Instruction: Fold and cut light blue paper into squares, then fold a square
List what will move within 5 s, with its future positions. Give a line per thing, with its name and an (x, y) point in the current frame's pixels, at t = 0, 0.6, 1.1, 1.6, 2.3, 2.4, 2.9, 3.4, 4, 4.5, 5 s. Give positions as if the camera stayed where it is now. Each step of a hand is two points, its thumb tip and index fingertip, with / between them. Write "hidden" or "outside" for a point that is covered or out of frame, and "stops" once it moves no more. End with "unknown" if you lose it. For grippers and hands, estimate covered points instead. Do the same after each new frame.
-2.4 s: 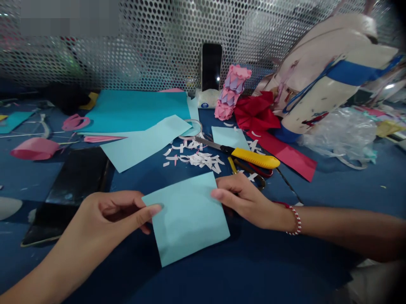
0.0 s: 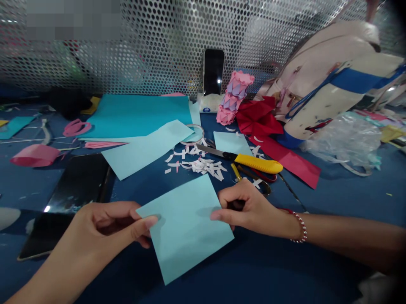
light blue folded paper square: (187, 226) (191, 232) (195, 238) (196, 236) (197, 239) (198, 239) (197, 241) (195, 247) (195, 243) (174, 243) (182, 250)
yellow utility knife: (244, 160) (244, 160) (244, 160) (244, 160) (244, 160) (244, 160) (244, 160) (244, 160) (244, 160) (246, 159) (268, 167)
left hand: (160, 215)/(151, 232) (164, 223)/(152, 245) (167, 225)/(154, 246) (168, 225)/(156, 247) (167, 225)/(155, 248) (168, 227)/(153, 251) (168, 226)/(152, 251) (169, 228)/(152, 253) (168, 229)/(152, 254) (153, 238)/(128, 264) (171, 293)/(208, 262)
right hand: (204, 226)/(237, 224) (199, 221)/(236, 220) (207, 204)/(241, 216) (207, 201)/(243, 211) (209, 203)/(245, 214) (209, 202)/(245, 219) (208, 202)/(237, 219) (208, 202)/(236, 228) (209, 197)/(236, 225) (237, 161)/(236, 151) (268, 179)/(269, 167)

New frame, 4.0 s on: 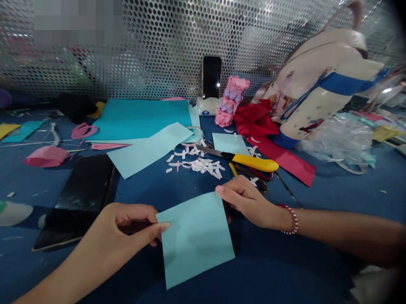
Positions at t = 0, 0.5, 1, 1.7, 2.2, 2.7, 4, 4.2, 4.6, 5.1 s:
light blue folded paper square: (195, 237) (175, 240) (182, 246) stops
yellow utility knife: (242, 160) (244, 159) (265, 166) outside outside outside outside outside outside outside
left hand: (170, 223)/(154, 247) (155, 232)/(133, 256) (173, 282)/(207, 252) (172, 272)/(206, 245) (173, 270)/(207, 246) (174, 270)/(207, 247) (176, 274)/(209, 252) (176, 277)/(209, 255) (174, 277)/(209, 262) (176, 293)/(213, 272)
right hand: (207, 192)/(233, 219) (235, 161)/(234, 151) (263, 176)/(264, 166) outside outside outside outside outside outside outside

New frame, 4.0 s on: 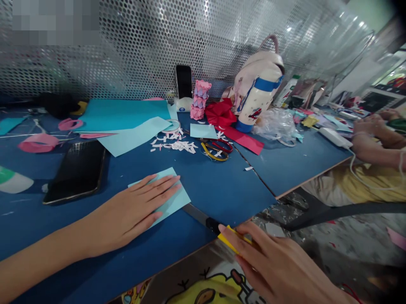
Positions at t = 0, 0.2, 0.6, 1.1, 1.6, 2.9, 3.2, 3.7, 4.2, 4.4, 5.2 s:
light blue folded paper square: (166, 196) (166, 196) (166, 196) (166, 196) (166, 196) (166, 196) (166, 196) (161, 202) (160, 151) (192, 125) (201, 127)
yellow utility knife: (226, 236) (227, 236) (227, 239) (220, 226) (215, 216) (203, 177) (190, 148) (209, 166) (207, 167) (207, 167) (203, 161)
left hand: (161, 212)/(183, 189) (162, 213)/(183, 192) (160, 213)/(184, 198) (162, 216)/(187, 202) (160, 214)/(186, 202) (161, 215)/(188, 202) (158, 217)/(181, 197) (158, 214)/(164, 175) (165, 131)/(157, 132) (193, 112)/(186, 114) (154, 115)/(157, 109)
right hand: (243, 250)/(220, 231) (243, 252)/(219, 229) (245, 253)/(221, 229) (232, 237)/(217, 217) (223, 226)/(210, 205) (209, 182)/(198, 169) (197, 154)/(185, 144) (207, 173)/(190, 159) (202, 178)/(186, 165) (201, 179)/(186, 165) (204, 171)/(198, 163)

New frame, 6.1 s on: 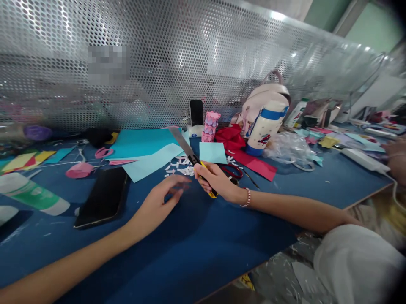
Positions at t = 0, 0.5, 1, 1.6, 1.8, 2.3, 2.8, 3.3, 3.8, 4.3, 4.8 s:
yellow utility knife: (199, 167) (204, 163) (206, 174) (217, 174) (211, 181) (208, 178) (202, 179) (201, 169) (188, 192) (178, 185) (174, 187)
left hand: (183, 189)/(192, 186) (179, 193)/(191, 199) (178, 195)/(191, 202) (178, 199)/(191, 207) (178, 199)/(191, 209) (178, 206)/(192, 218) (179, 211)/(194, 223) (181, 206)/(194, 216) (191, 197)/(192, 191) (176, 188)/(177, 182) (176, 191)/(175, 188)
right hand: (190, 163)/(196, 178) (198, 162)/(201, 173) (203, 181)/(198, 176) (211, 187)/(209, 180) (210, 196)/(211, 186) (210, 197)/(207, 183) (210, 199)/(201, 177) (211, 184)/(204, 179) (192, 184)/(188, 199) (206, 189)/(187, 190) (213, 196)/(187, 195)

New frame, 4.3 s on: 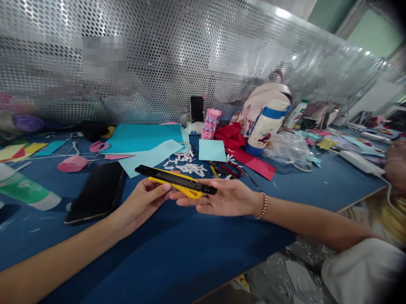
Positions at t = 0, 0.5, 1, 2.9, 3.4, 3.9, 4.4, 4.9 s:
yellow utility knife: (176, 182) (172, 183) (166, 186) (162, 198) (162, 209) (170, 201) (174, 200) (178, 203)
left hand: (174, 184)/(175, 178) (174, 187)/(173, 184) (177, 191)/(171, 183) (180, 207)/(173, 194) unknown
right hand: (206, 185)/(186, 186) (213, 193)/(185, 191) (199, 189)/(200, 184) (204, 204)/(190, 203) (210, 224)/(201, 214) (204, 189)/(198, 213) (202, 195)/(197, 210) (197, 199)/(198, 217)

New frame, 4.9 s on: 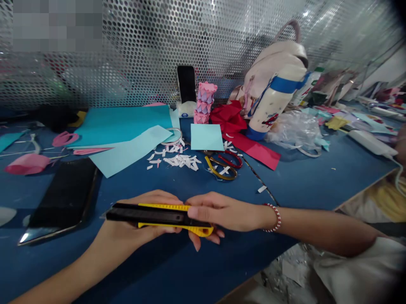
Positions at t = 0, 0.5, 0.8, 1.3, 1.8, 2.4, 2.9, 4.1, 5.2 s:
yellow utility knife: (160, 216) (159, 209) (158, 216) (160, 220) (156, 214) (154, 213) (157, 227) (158, 214) (135, 140)
left hand: (181, 224)/(179, 206) (170, 218)/(170, 192) (151, 225)/(165, 203) (149, 225)/(170, 201) (172, 222)/(168, 199) (174, 221)/(171, 201) (184, 231)/(181, 215) (175, 223)/(178, 209) unknown
right hand: (183, 215)/(187, 229) (203, 211)/(182, 229) (223, 233)/(169, 240) (227, 237)/(168, 258) (196, 234)/(179, 232) (195, 228)/(176, 233) (185, 240)/(185, 232) (183, 224)/(189, 218) (160, 134)/(150, 127)

